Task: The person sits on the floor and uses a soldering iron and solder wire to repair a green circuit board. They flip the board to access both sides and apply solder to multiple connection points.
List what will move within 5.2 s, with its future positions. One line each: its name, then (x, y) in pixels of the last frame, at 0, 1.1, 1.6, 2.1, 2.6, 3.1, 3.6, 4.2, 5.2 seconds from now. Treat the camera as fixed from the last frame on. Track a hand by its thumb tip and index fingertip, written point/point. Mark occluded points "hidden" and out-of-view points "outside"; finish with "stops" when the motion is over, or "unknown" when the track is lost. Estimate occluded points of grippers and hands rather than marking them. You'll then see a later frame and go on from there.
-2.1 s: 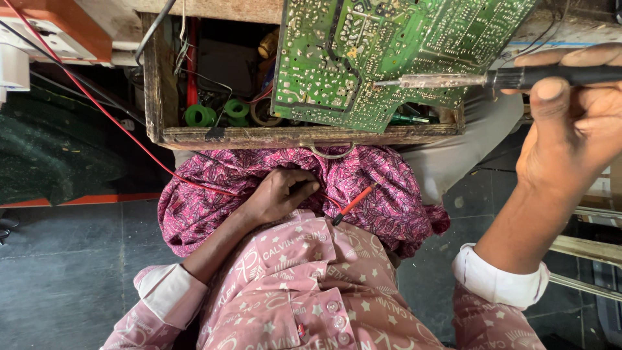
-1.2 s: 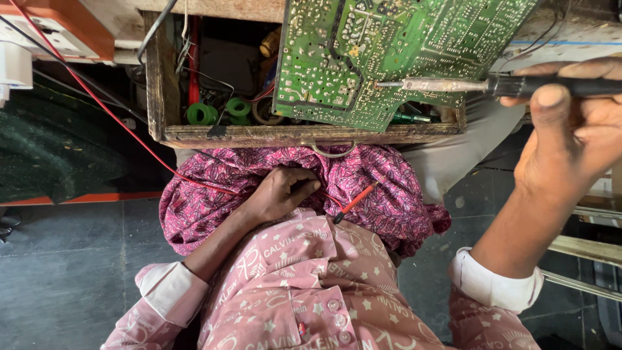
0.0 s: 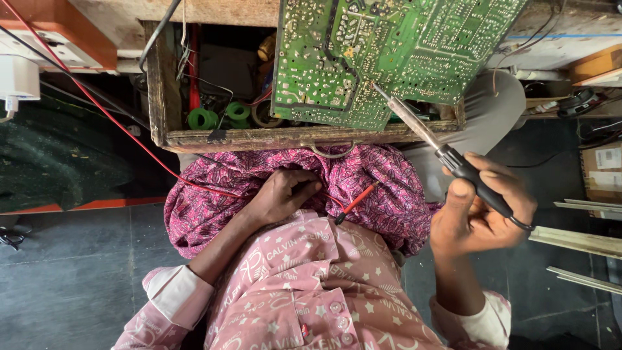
black-handled soldering iron: (449, 157) (461, 147) (467, 144) (469, 141) (481, 125) (477, 138) (466, 143) (467, 147) (454, 159)
right hand: (465, 184)/(502, 173) (479, 170)/(510, 160) (489, 170)/(518, 158) (493, 166)/(519, 154) (505, 148)/(537, 140) (500, 162)/(535, 148) (490, 167)/(525, 154) (490, 173)/(528, 162) (465, 190)/(509, 182)

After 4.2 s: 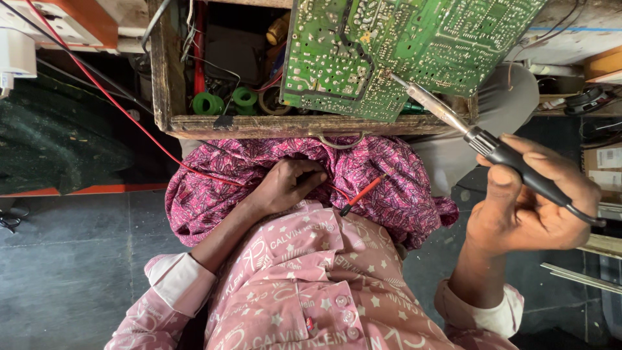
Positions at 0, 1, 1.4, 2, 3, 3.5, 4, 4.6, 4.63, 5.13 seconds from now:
black-handled soldering iron: (481, 141) (468, 153) (452, 159) (446, 162) (462, 149) (479, 141) (501, 118) (524, 27) (524, 22) (531, 29)
right hand: (505, 168)/(544, 158) (478, 185)/(524, 178) (460, 186)/(500, 183) (451, 186)/(486, 186) (471, 177)/(495, 162) (495, 171)/(513, 158) (527, 140)/(551, 125) (569, 54)/(576, 26) (570, 52)/(575, 25) (575, 52)/(569, 36)

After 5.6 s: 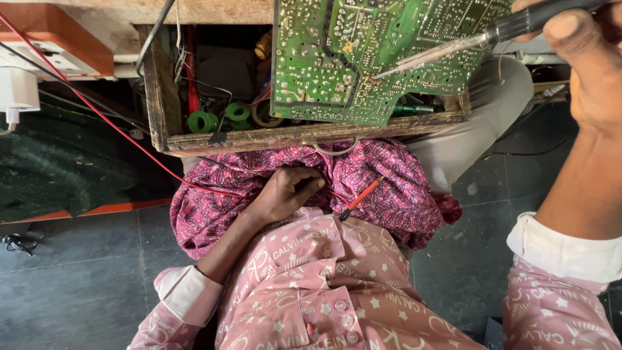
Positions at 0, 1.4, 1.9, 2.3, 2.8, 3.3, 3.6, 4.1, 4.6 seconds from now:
red multimeter probe with lead: (363, 196) (363, 196) (363, 196) (373, 200) (371, 199) (373, 197) (368, 200) (360, 177) (352, 179)
left hand: (320, 185)/(321, 180) (306, 196)/(306, 177) (284, 208)/(283, 192) (289, 213)/(287, 205) (299, 203)/(298, 194) (300, 216)/(301, 205) (295, 225)/(297, 215) (292, 201)/(290, 194) (278, 207)/(280, 192)

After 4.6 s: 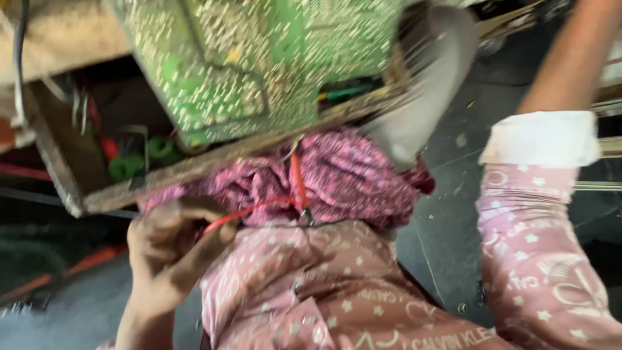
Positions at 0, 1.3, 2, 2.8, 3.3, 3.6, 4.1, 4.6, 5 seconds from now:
red multimeter probe with lead: (298, 185) (314, 249) (302, 226) stops
grey multimeter probe with black lead: hidden (436, 129) (344, 109) (357, 76) (364, 79) (353, 76) (361, 64) (357, 81) (353, 83)
left hand: (227, 233)/(225, 218) (244, 265)/(253, 250) (268, 145)/(265, 137) (194, 124)/(170, 101) stops
right hand: (459, 93)/(471, 79) (447, 115)/(473, 92) (334, 112)/(335, 92) (348, 77)/(357, 62) (356, 73)/(365, 63) (341, 78)/(351, 60) (349, 59)/(358, 48) (316, 81)/(328, 65) (320, 83)/(327, 69)

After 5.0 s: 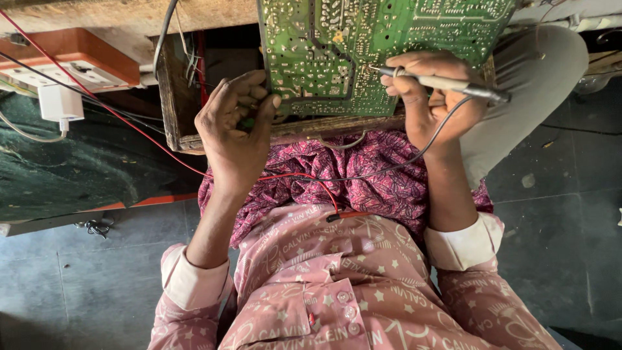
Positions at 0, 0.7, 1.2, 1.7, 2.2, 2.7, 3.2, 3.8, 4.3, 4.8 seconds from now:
grey multimeter probe with black lead: (440, 83) (388, 132) (379, 134) (375, 135) (369, 128) (374, 128) (397, 129) (424, 108) (404, 128) (393, 124)
left hand: (275, 98)/(263, 73) (276, 99)/(264, 74) (289, 103)/(274, 79) (289, 104)/(274, 75) (291, 103)/(278, 72) (293, 106)/(280, 79) stops
right hand: (406, 77)/(417, 64) (370, 104)/(386, 111) (366, 104)/(379, 115) (365, 104)/(376, 112) (364, 96)/(370, 107) (368, 96)/(376, 110) (379, 103)/(401, 106) (392, 83)/(406, 97) (384, 90)/(403, 98) (375, 91)/(394, 103)

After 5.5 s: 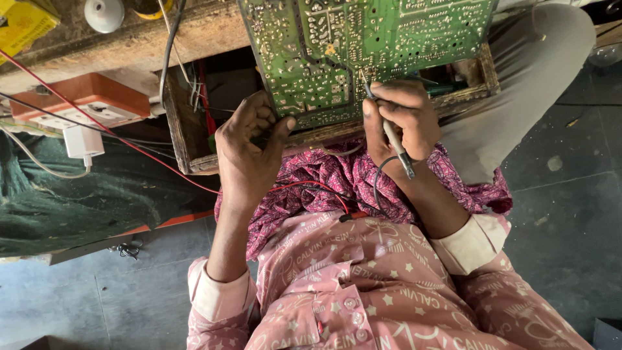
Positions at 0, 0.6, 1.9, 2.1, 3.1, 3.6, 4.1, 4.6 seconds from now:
grey multimeter probe with black lead: (389, 129) (383, 128) (388, 134) (385, 131) (436, 162) (436, 162) (441, 176) (398, 186)
left hand: (290, 121)/(275, 96) (294, 121)/(280, 99) (291, 120)/(278, 101) (291, 122)/(279, 102) (288, 123)/(273, 105) (317, 153)/(309, 146) (398, 186)/(430, 164) (398, 192)/(402, 178)
right hand: (361, 102)/(381, 109) (364, 104)/(384, 109) (368, 99)/(386, 110) (368, 101)/(387, 110) outside unknown

